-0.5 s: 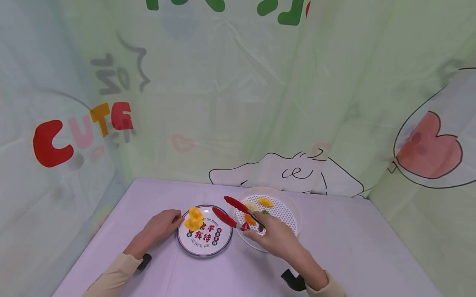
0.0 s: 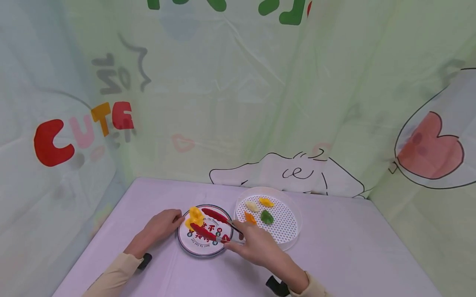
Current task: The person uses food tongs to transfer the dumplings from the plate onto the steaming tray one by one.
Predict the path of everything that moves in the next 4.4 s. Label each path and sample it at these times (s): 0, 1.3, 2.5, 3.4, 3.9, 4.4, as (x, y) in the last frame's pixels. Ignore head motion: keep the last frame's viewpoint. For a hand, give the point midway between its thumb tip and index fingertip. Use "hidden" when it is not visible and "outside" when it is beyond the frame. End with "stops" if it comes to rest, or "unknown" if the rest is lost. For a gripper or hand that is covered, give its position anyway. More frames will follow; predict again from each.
red-tipped metal food tongs: (222, 230) (214, 235) (251, 217) (286, 216) (296, 219) (296, 221)
yellow dumpling: (193, 223) (192, 225) (228, 203) (264, 203) (275, 207) (276, 210)
right hand: (237, 235) (231, 240) (269, 225) (304, 223) (314, 225) (314, 227)

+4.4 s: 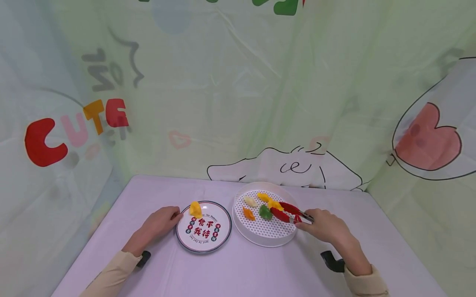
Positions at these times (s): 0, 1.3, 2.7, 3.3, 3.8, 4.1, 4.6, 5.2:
red-tipped metal food tongs: (295, 215) (260, 208) (212, 221) (211, 225) (212, 225) (215, 222) (233, 216) (258, 213)
yellow dumpling: (195, 209) (195, 209) (195, 209) (195, 215) (195, 216) (197, 212) (213, 204) (238, 201)
right hand: (312, 221) (279, 214) (227, 225) (227, 230) (228, 229) (231, 226) (248, 221) (273, 219)

